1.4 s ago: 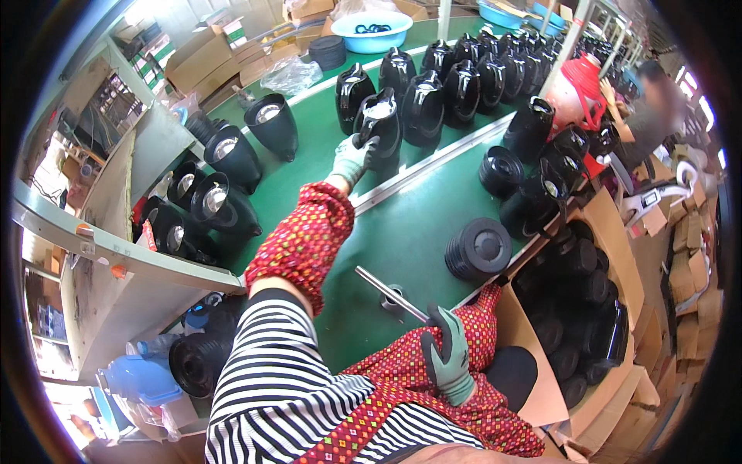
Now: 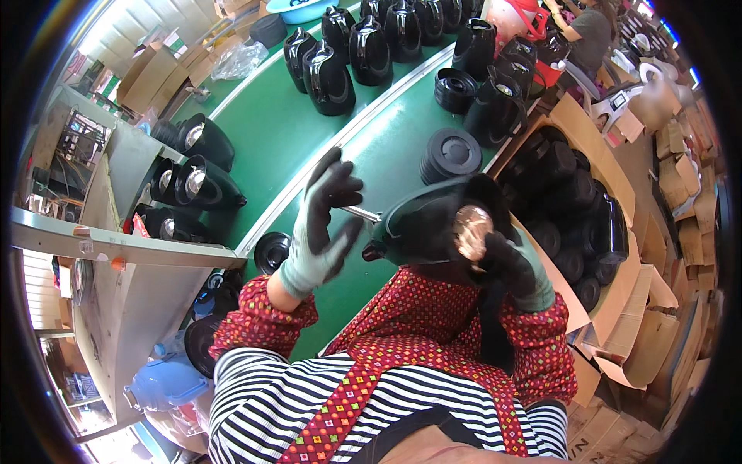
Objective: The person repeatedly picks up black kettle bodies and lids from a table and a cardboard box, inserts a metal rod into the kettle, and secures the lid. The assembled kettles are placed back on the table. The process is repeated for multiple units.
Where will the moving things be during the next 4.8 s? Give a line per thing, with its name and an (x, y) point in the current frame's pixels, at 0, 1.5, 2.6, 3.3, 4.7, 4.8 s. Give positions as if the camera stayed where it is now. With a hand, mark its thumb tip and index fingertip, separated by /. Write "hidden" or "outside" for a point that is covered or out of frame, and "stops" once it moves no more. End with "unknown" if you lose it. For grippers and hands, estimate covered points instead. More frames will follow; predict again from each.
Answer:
black kettle body: (435, 229) (428, 256) (469, 286) (478, 294) (484, 311) (486, 309)
metal T-handle wrench: (364, 216) (364, 216) (364, 216) hidden (383, 215) (382, 215)
round black base lid: (454, 152) (512, 247) (540, 302) (532, 308) (499, 276) (499, 276)
left hand: (360, 227)/(346, 171) (408, 260)/(416, 235) (447, 272)/(451, 241) (459, 269)/(482, 247) (345, 231)/(360, 201) (344, 230)/(360, 204)
right hand: (488, 240)/(470, 219) (499, 278)/(510, 212) (552, 262)/(514, 244) (527, 279)/(519, 249) (486, 260)/(481, 246) (490, 261)/(484, 247)

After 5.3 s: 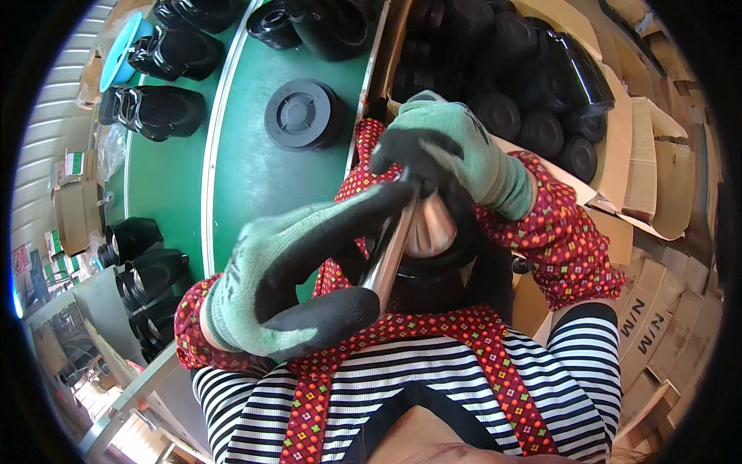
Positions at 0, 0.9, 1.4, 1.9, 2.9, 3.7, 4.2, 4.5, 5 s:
black kettle body: (431, 278) (431, 278) (431, 278) (431, 278) (431, 278) (435, 264) (431, 214) (299, 216) (172, 193)
metal T-handle wrench: (403, 230) (423, 211) (424, 199) (459, 198) (428, 190) (258, 207) (249, 231) stops
round black base lid: (446, 247) (446, 247) (446, 247) (446, 247) (446, 247) (434, 223) (445, 148) (289, 137) hidden
left hand: (355, 277)/(365, 178) (367, 229)/(387, 243) (405, 183)/(417, 144) (427, 229)/(444, 192) (474, 324)/(482, 289) (317, 206)/(313, 192) (357, 259)/(327, 199) (301, 302)/(257, 249) (165, 228)/(173, 215)
right hand: (398, 167)/(379, 140) (433, 227)/(411, 175) (451, 242)/(440, 169) (470, 164)/(449, 148) (417, 193)/(399, 165) (462, 266)/(446, 197) (496, 157)/(478, 133) (365, 104)/(323, 126) (240, 151)/(249, 163)

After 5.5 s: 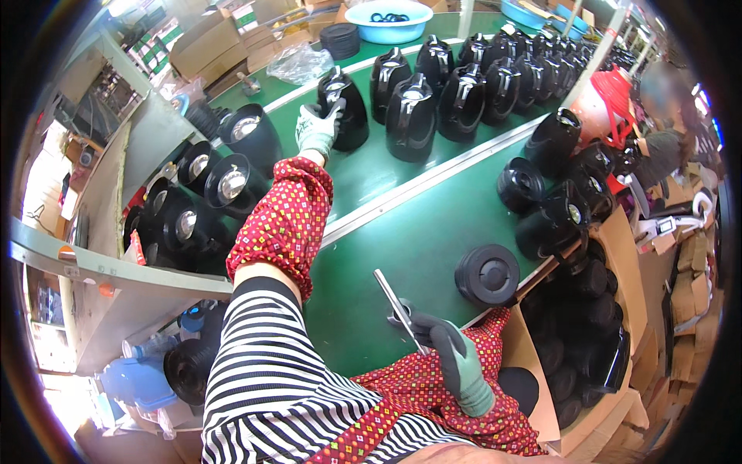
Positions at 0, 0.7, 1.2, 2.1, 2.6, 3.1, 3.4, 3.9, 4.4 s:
black kettle body: (252, 138) (290, 148) (423, 332) (382, 330) (421, 359) (463, 419) (482, 417) (470, 431) (472, 424)
metal T-handle wrench: (400, 311) (399, 326) hidden hidden (415, 338) stops
round black base lid: (493, 275) (493, 275) (493, 275) (482, 261) (498, 371) (523, 431) (534, 426) outside (521, 451)
left hand: (335, 106)/(309, 107) (289, 150)/(266, 133) (383, 367)/(404, 356) (369, 328)/(393, 305) (414, 352)/(445, 340) (433, 394)/(458, 363) (446, 394)/(461, 354) (466, 402)/(487, 378) (420, 388)/(441, 348)
right hand: (435, 329)/(419, 318) (432, 346)/(419, 330) (445, 332)/(446, 290) (450, 275)/(480, 230) (485, 395)/(527, 331) (503, 460)/(544, 400) (540, 441)/(557, 386) outside/(534, 452) outside/(554, 414)

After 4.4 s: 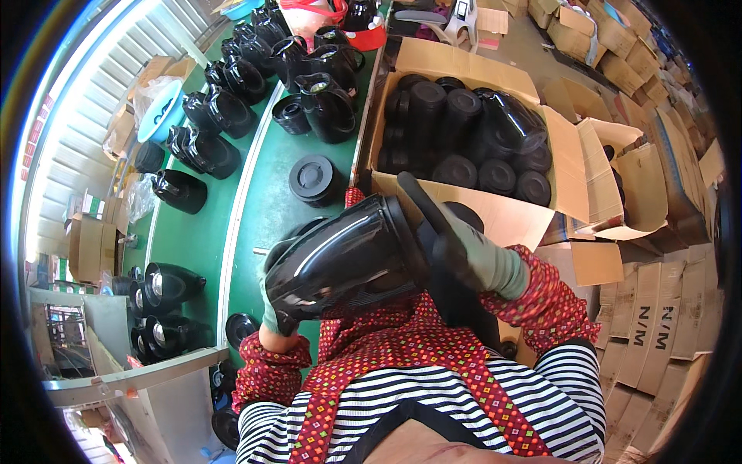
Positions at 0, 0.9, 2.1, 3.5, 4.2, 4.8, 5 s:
black kettle body: (343, 261) (357, 267) (424, 244) (402, 272) (403, 277) stops
metal T-handle wrench: (262, 251) (262, 251) (262, 251) (299, 236) (345, 209) (399, 180) (401, 171)
round black base lid: (407, 240) (445, 243) hidden (394, 231) stops
left hand: (330, 282)/(307, 244) (300, 262)/(282, 232) (386, 306)/(345, 232) (285, 259)/(289, 236) (418, 233)/(444, 201) (416, 252)/(439, 216) (392, 195)/(407, 178)
right hand: (436, 238)/(397, 189) (465, 240)/(415, 185) (443, 241)/(438, 206) (405, 226)/(386, 210) (396, 206)/(387, 193) (405, 231)/(399, 213) (404, 235)/(398, 209)

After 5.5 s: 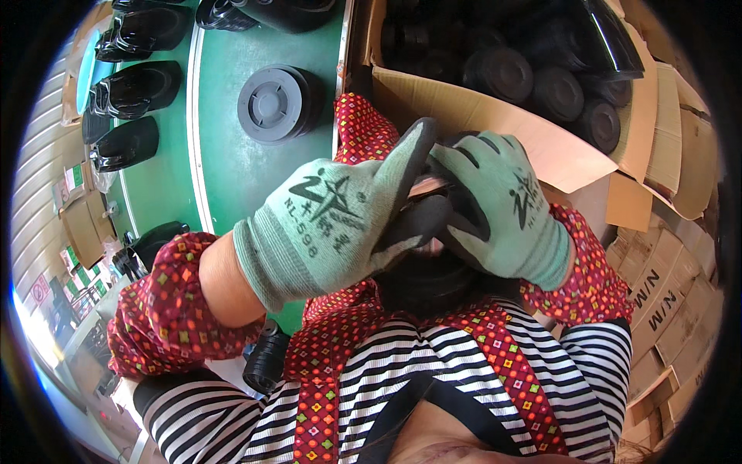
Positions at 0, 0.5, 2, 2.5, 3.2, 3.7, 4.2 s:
metal T-handle wrench: (428, 195) (435, 186) (402, 199) (420, 206) (415, 204) (424, 195) (357, 223)
left hand: (400, 222)/(430, 120) (401, 151)/(430, 125) (380, 195)/(383, 169) (391, 202)/(407, 153) (379, 207)/(391, 171) (383, 214)/(403, 173) (514, 208)/(505, 154)
right hand: (431, 219)/(434, 147) (464, 205)/(460, 145) (412, 219)/(421, 155) (442, 208)/(430, 159) (441, 195)/(426, 171) (375, 167)/(301, 124) (384, 214)/(339, 189)

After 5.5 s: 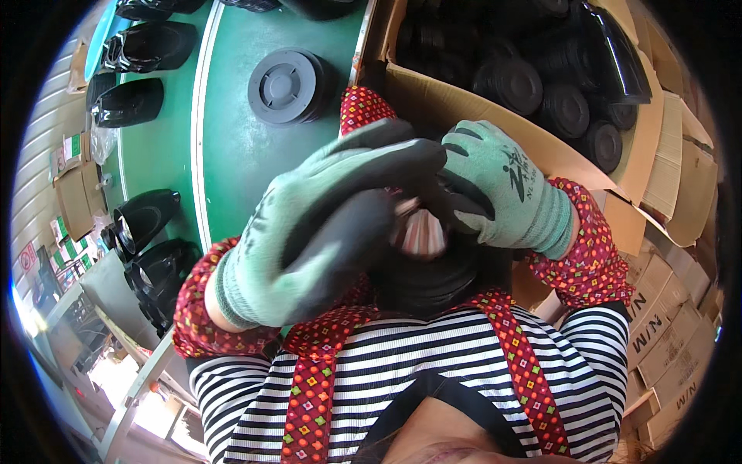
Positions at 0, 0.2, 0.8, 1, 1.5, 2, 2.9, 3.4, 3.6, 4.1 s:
black kettle body: (424, 292) (424, 292) (424, 292) (424, 292) (424, 292) (424, 292) (424, 292) (442, 311) (441, 285) (432, 291)
metal T-handle wrench: (414, 215) (413, 210) (418, 199) (415, 198) (433, 183) (268, 189) (263, 228) stops
round black base lid: (424, 266) (424, 266) (424, 266) (424, 266) (424, 266) (424, 266) (424, 266) (454, 265) (447, 230) (440, 242)
left hand: (366, 218)/(415, 174) (363, 252)/(399, 167) (405, 180)/(386, 182) (411, 175)/(393, 174) (410, 166)/(419, 142) (257, 207)/(252, 203) (211, 214)/(216, 135) (352, 239)/(417, 175) (347, 232)/(418, 173) (313, 130)/(403, 85)
right hand: (433, 210)/(425, 164) (419, 214)/(411, 167) (425, 214)/(437, 167) (446, 220)/(439, 165) (453, 192)/(451, 144) (525, 204)/(506, 151) (560, 191)/(562, 127) (496, 209)/(477, 175) (509, 181)/(494, 159) (492, 254)/(491, 186)

